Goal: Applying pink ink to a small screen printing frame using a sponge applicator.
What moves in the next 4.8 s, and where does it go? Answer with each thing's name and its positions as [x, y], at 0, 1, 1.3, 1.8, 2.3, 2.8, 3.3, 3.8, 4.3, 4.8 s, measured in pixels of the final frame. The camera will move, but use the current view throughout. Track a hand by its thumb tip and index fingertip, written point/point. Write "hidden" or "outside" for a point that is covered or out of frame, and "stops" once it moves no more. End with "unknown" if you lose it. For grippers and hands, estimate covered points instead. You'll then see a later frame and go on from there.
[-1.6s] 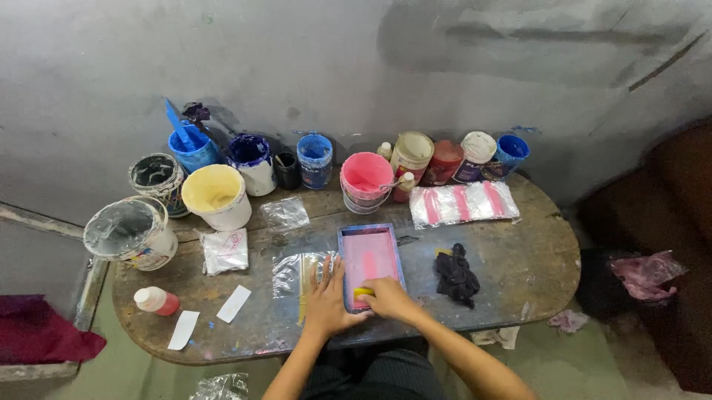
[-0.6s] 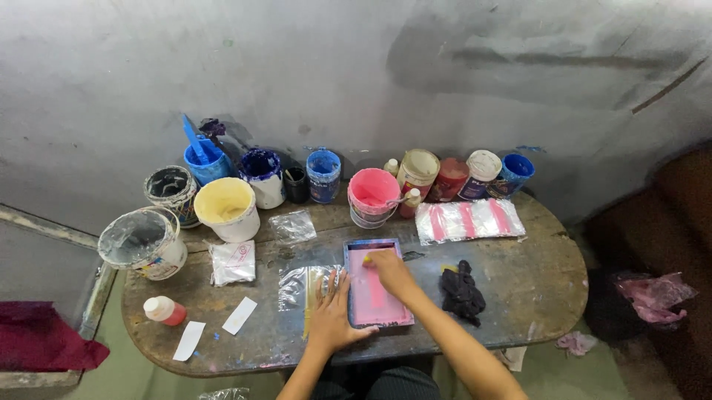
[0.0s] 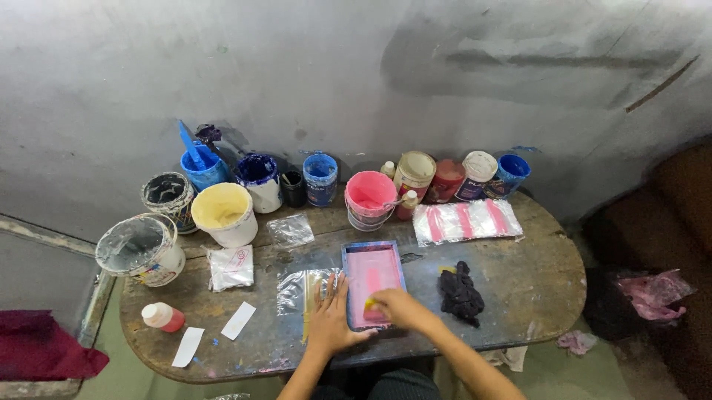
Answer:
small yellow sponge applicator: [372, 304] [371, 306] [379, 304] [377, 258] [382, 316] [388, 323] [388, 323] [389, 319] [392, 319] [395, 317]
left hand: [376, 333]/[346, 279] [374, 332]/[345, 279] [374, 333]/[345, 278] [375, 334]/[343, 278] [375, 332]/[343, 278] [369, 333]/[332, 276] [340, 302]/[328, 276] stops
right hand: [375, 307]/[371, 308] [381, 313]/[371, 306] [378, 311]/[374, 310] [377, 265]/[373, 259] [391, 319]/[382, 316] [394, 313]/[397, 294] [401, 299]/[407, 291] [403, 295]/[406, 287] stops

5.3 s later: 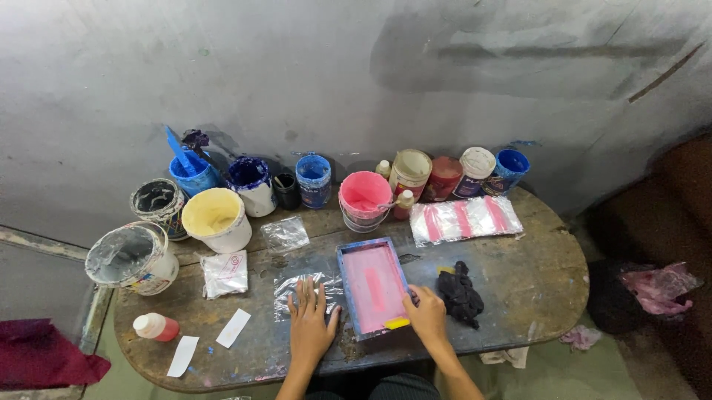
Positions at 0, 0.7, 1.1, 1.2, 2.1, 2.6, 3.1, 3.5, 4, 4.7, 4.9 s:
blue screen printing frame with pink mesh: [375, 287] [396, 277] [395, 276] [384, 278] [340, 290] [340, 289] [338, 290] [337, 290] [336, 292] [342, 289] [342, 289]
small yellow sponge applicator: [397, 322] [416, 318] [414, 317] [404, 318] [351, 330] [353, 328] [349, 329] [348, 329] [347, 330] [353, 327] [353, 327]
left hand: [339, 309]/[321, 283] [339, 309]/[321, 283] [337, 309]/[323, 284] [333, 307]/[323, 284] [314, 313]/[308, 298] [317, 313]/[311, 295] [313, 312]/[308, 297] [311, 312]/[306, 298] [309, 313]/[305, 299] [310, 311]/[305, 300] [316, 308]/[311, 299]
right hand: [406, 296]/[409, 286] [429, 291]/[432, 280] [430, 290]/[431, 280] [420, 292]/[420, 281] [370, 304]/[371, 298] [370, 301]/[372, 295] [367, 303]/[370, 299] [366, 303]/[368, 298] [368, 297]/[370, 293] [384, 303]/[387, 280] [390, 301]/[392, 279]

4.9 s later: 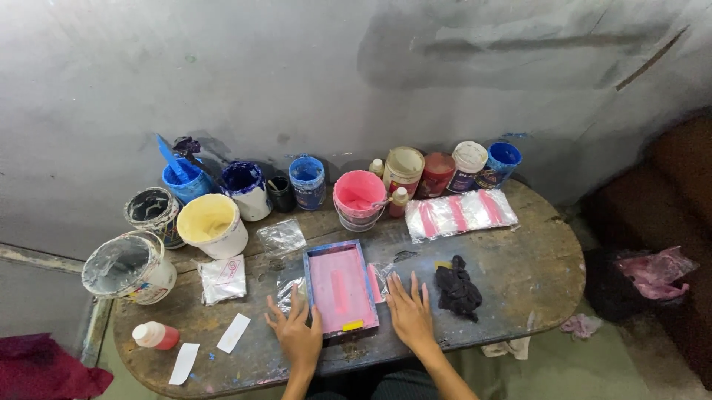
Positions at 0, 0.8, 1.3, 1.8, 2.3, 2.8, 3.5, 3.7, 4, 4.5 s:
small yellow sponge applicator: [353, 326] [353, 326] [353, 326] [353, 326] [346, 317] [346, 310] [328, 284] [330, 280] [332, 275] hidden
left hand: [314, 309]/[308, 300] [303, 310]/[300, 296] [304, 311]/[297, 295] [306, 310]/[297, 293] [322, 318]/[314, 292] [323, 316]/[310, 291] [349, 338]/[307, 291] stops
right hand: [387, 298]/[389, 277] [387, 290]/[393, 273] [368, 300]/[371, 286] [369, 300]/[370, 285] [344, 322]/[347, 320] [344, 308]/[352, 316] [330, 287]/[337, 286] [335, 303]/[332, 301] [336, 272]/[345, 281] [327, 290]/[326, 290]

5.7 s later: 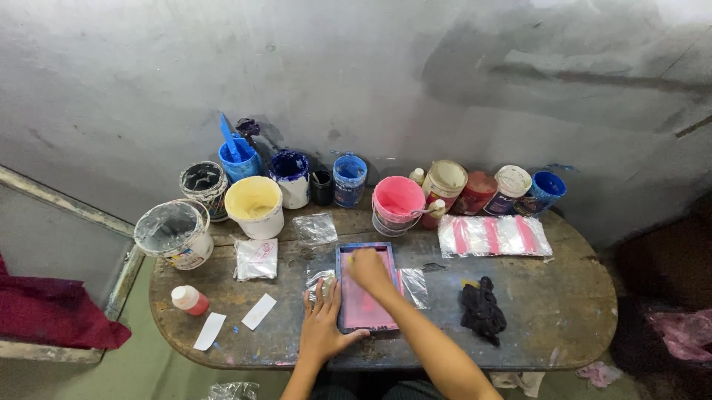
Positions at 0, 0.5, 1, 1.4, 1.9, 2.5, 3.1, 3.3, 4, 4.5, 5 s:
small yellow sponge applicator: [348, 260] [348, 266] hidden hidden hidden [360, 308] [359, 306] [368, 287] [367, 280] [364, 282] [367, 274]
right hand: [355, 266]/[356, 273] [348, 269]/[354, 277] [359, 257]/[363, 262] [357, 254]/[362, 261] [365, 257]/[369, 260] [361, 313]/[374, 313] [365, 311]/[368, 309] [364, 291]/[374, 302] [368, 289]/[372, 287] [363, 290]/[368, 283] [366, 287]/[367, 278]

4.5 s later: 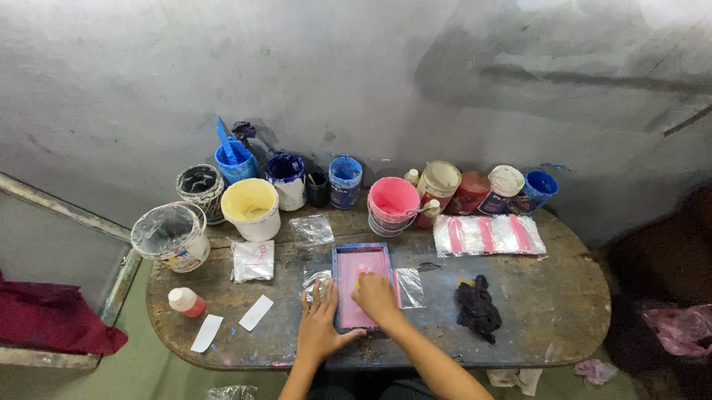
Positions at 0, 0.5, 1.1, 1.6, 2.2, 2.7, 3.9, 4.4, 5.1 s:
small yellow sponge applicator: [359, 283] [362, 275] [358, 267] [357, 312] [359, 277] [363, 280] [348, 303] [353, 265] [353, 315]
right hand: [358, 291]/[364, 284] [362, 288]/[363, 279] [357, 269]/[360, 269] [362, 317]/[360, 314] [360, 282]/[359, 278] [363, 279]/[371, 291] [350, 311]/[352, 312] [352, 265]/[359, 276] [357, 324]/[358, 325]

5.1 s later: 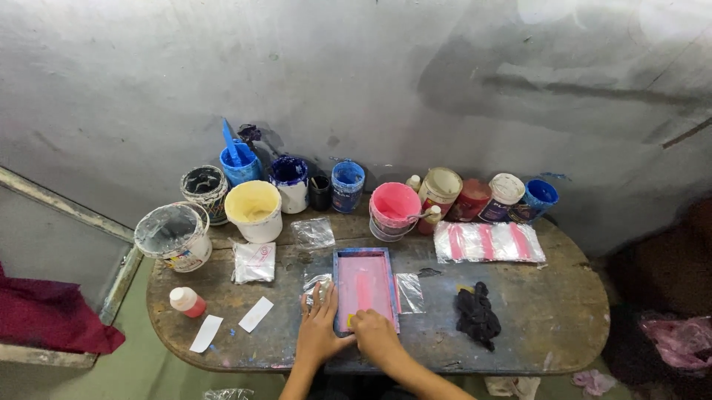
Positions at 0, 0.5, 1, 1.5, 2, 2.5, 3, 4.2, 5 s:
small yellow sponge applicator: [352, 320] [356, 269] [351, 312] hidden hidden hidden hidden hidden hidden
right hand: [356, 329]/[356, 330] [356, 267]/[361, 273] [348, 322]/[349, 315] [364, 301]/[362, 300] [355, 297]/[358, 292] [362, 297]/[363, 296] [357, 290]/[362, 282] [353, 286]/[362, 281] [355, 288]/[364, 287]

